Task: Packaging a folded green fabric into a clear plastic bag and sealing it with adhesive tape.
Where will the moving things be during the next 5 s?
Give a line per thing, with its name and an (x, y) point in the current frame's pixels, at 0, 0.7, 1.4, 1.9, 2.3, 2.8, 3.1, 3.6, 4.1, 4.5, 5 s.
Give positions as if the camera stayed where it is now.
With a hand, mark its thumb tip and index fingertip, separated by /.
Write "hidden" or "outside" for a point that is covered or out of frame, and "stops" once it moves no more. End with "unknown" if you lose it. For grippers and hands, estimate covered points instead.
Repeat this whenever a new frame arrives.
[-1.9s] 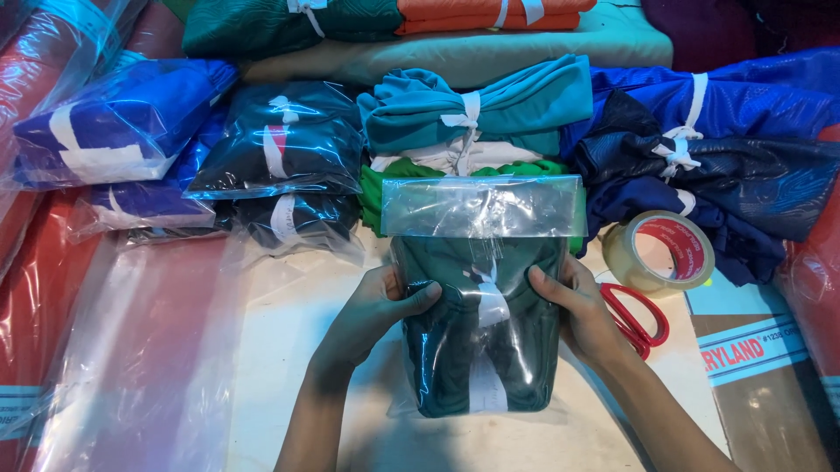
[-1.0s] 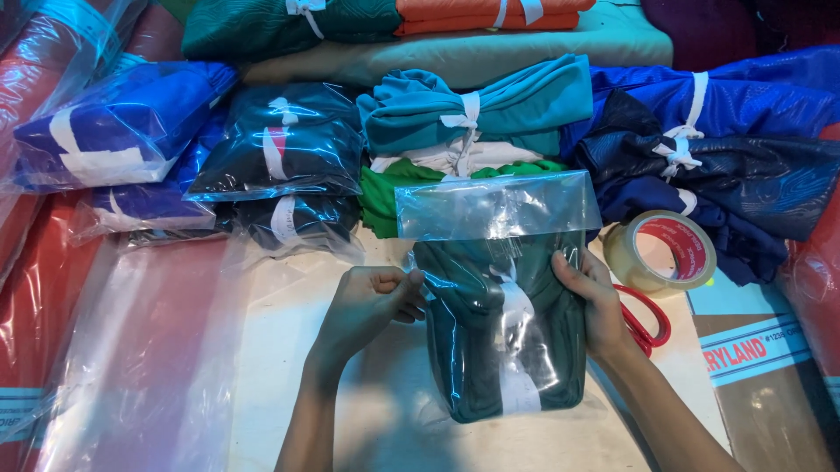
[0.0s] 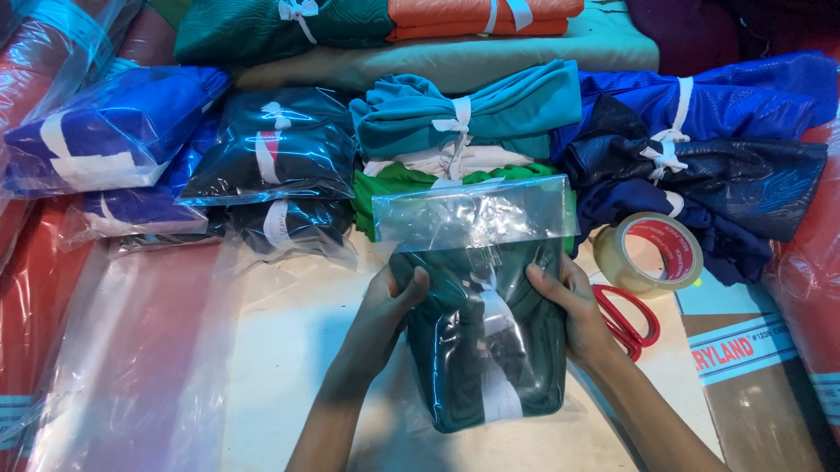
clear plastic bag with dark green fabric: (486, 305) (482, 334) (474, 353) (471, 348) (474, 352) (472, 363) (473, 363) (465, 355) stops
roll of clear tape with red core: (648, 254) (648, 254) (648, 254) (648, 254) (648, 254) (648, 254) (648, 254) (648, 254) (643, 251) (592, 214) (475, 271)
left hand: (431, 259)/(443, 267) (444, 260)/(430, 237) (469, 296)/(445, 259) (422, 252)/(424, 260) (403, 257)/(416, 241) (409, 253)/(425, 259) (402, 254)/(425, 271) (395, 246)/(388, 225) (388, 245)/(368, 211) (393, 262)/(392, 245) (508, 351)/(473, 294)
right hand: (527, 260)/(521, 250) (506, 262)/(523, 267) (489, 296)/(515, 258) (529, 254)/(522, 250) (537, 255)/(530, 236) (540, 252)/(529, 243) (542, 256)/(531, 245) (553, 239)/(566, 205) (609, 243)/(658, 197) (626, 241)/(699, 204) (519, 311)/(548, 259)

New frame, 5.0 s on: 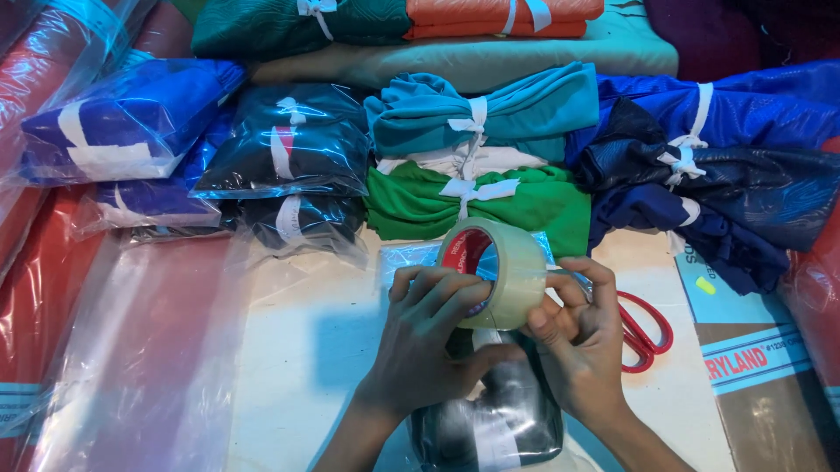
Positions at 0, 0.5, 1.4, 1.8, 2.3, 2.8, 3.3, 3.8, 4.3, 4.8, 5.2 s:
roll of clear tape with red core: (491, 273) (459, 266) (435, 255) (442, 261) (454, 272) (461, 274) (461, 275) (464, 278) (470, 283) (466, 285) (468, 290)
left hand: (522, 355)/(489, 296) (488, 308)/(476, 293) (468, 302)/(446, 272) (475, 314)/(452, 280) (471, 330)/(473, 299) (485, 325)/(477, 296) (487, 323)/(479, 300) (490, 331)/(481, 304) (484, 333)/(474, 307) (474, 334)/(471, 303) (461, 338)/(464, 303)
right hand: (534, 315)/(563, 263) (489, 335)/(494, 311) (668, 259)/(671, 252) (607, 242)/(612, 230) (504, 295)/(510, 281) (498, 297)/(518, 270) (511, 290)/(515, 277) (523, 287)/(520, 286) (539, 281)/(530, 282) (541, 280)/(533, 282) (543, 281)/(538, 295)

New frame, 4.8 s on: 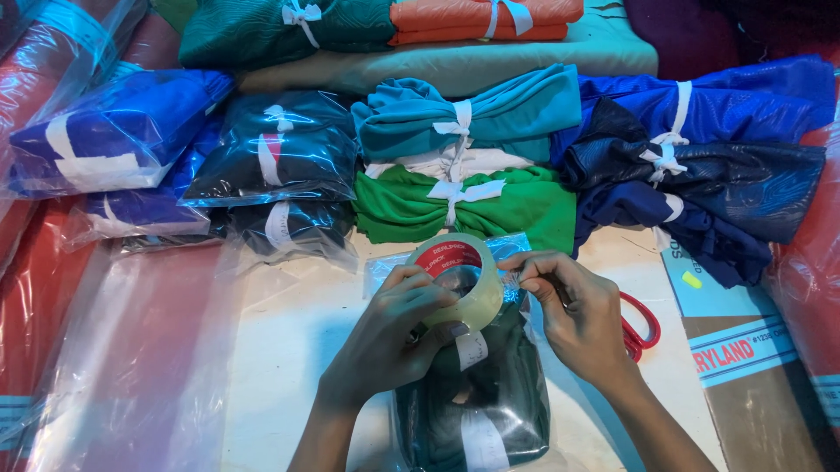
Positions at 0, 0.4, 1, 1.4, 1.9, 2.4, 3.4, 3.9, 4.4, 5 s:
roll of clear tape with red core: (453, 283) (455, 289) (449, 291) (449, 292) (448, 291) (464, 293) (469, 330) (479, 329) (480, 331) (466, 306)
red-handled scissors: (630, 321) (630, 321) (630, 321) (630, 321) (630, 321) (630, 321) (630, 321) (630, 321) (630, 321) (602, 307)
left hand: (462, 332)/(458, 302) (450, 336)/(451, 301) (460, 344)/(453, 305) (465, 335)/(459, 301) (467, 324)/(450, 304) (500, 323)/(502, 216) (500, 286)/(514, 275) (498, 310)/(515, 271) (500, 337)/(523, 266) (487, 312)/(508, 235)
right hand: (526, 277)/(519, 280) (529, 278)/(524, 292) (525, 281)/(521, 282) (529, 280)/(525, 280) (521, 273)/(518, 278) (519, 266)/(519, 271) (498, 224)/(495, 208) (503, 239)/(505, 208) (579, 265)/(579, 257) (619, 332)/(620, 303)

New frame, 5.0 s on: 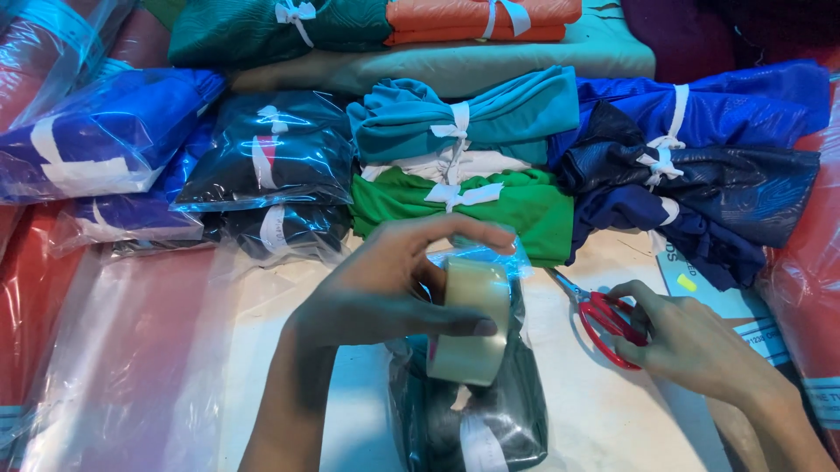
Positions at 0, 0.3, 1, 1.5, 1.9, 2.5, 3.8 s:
roll of clear tape with red core: (469, 320) (442, 275) (419, 284) (428, 285) stops
red-handled scissors: (601, 315) (612, 306) (542, 306) (550, 304) (527, 295) stops
left hand: (490, 327)/(511, 247) (471, 297)/(484, 222) (453, 316)/(482, 246) (460, 313)/(489, 251) (462, 318)/(494, 255) stops
right hand: (616, 336)/(617, 307) (628, 338)/(614, 277) (535, 339)/(524, 292) (530, 336)/(527, 298) (507, 331)/(499, 288) (499, 328)/(498, 285) (509, 331)/(507, 284)

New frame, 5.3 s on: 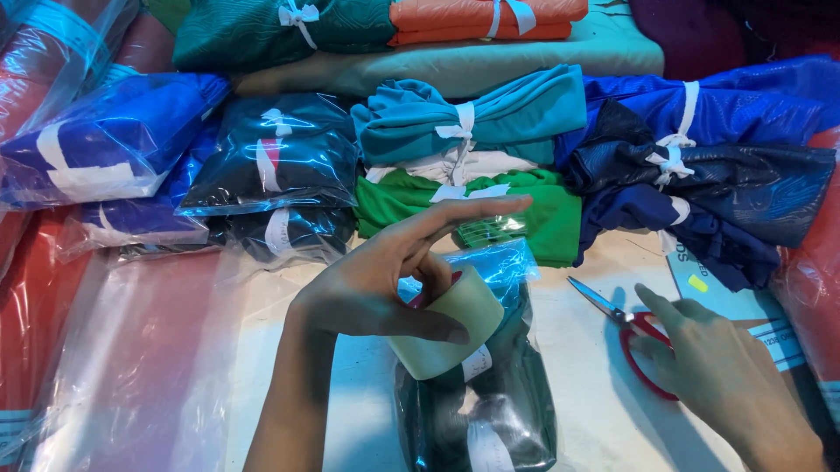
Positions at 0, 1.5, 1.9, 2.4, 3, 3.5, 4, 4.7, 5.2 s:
clear plastic bag with dark green fabric: (474, 367) (474, 367) (474, 367) (474, 367) (474, 367) (468, 362) (466, 360) (448, 357) (446, 357)
roll of clear tape with red core: (446, 323) (626, 270) (642, 262) stops
red-handled scissors: (633, 330) (641, 339) (633, 346) (596, 344) stops
cut strip of clear tape: (492, 228) (426, 160) (410, 158) (453, 212) (489, 215) (522, 179) (527, 164) (545, 159) (551, 160)
left hand: (469, 338)/(512, 209) (430, 216)/(430, 136) (416, 208)/(417, 133) (457, 256)/(480, 192) (469, 245)/(528, 208) (464, 262)/(458, 251) (467, 273)/(472, 237) (477, 235)/(476, 238) (490, 234)/(478, 226)
right hand: (637, 340)/(641, 289) (662, 250)/(677, 227) (619, 391)/(655, 349) (568, 372)/(601, 333) (513, 208)/(506, 210) (491, 253)/(498, 185) (512, 258)/(531, 179) (503, 244)/(545, 175) (509, 269)/(554, 181)

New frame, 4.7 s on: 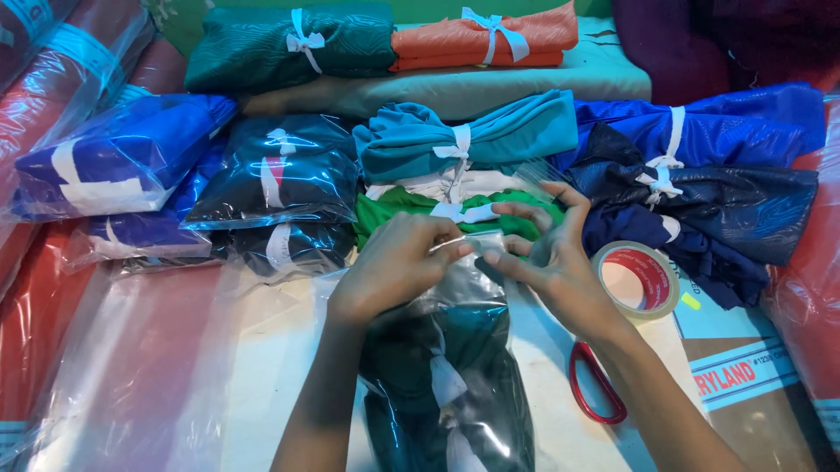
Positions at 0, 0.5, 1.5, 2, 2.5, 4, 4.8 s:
cut strip of clear tape: (535, 177) (542, 178) (543, 188) (542, 179) (542, 194) (518, 271) (505, 286)
left hand: (471, 249)/(470, 253) (483, 248)/(472, 240) (511, 238)/(500, 243) (498, 283)/(497, 252) (495, 293)/(514, 278) (494, 281)/(509, 275) (495, 275)/(511, 270)
right hand: (496, 258)/(536, 192) (502, 283)/(545, 198) (510, 282)/(546, 198) (516, 280)/(548, 197) (518, 292)/(539, 208) (518, 301)/(526, 309) (511, 308)/(511, 285)

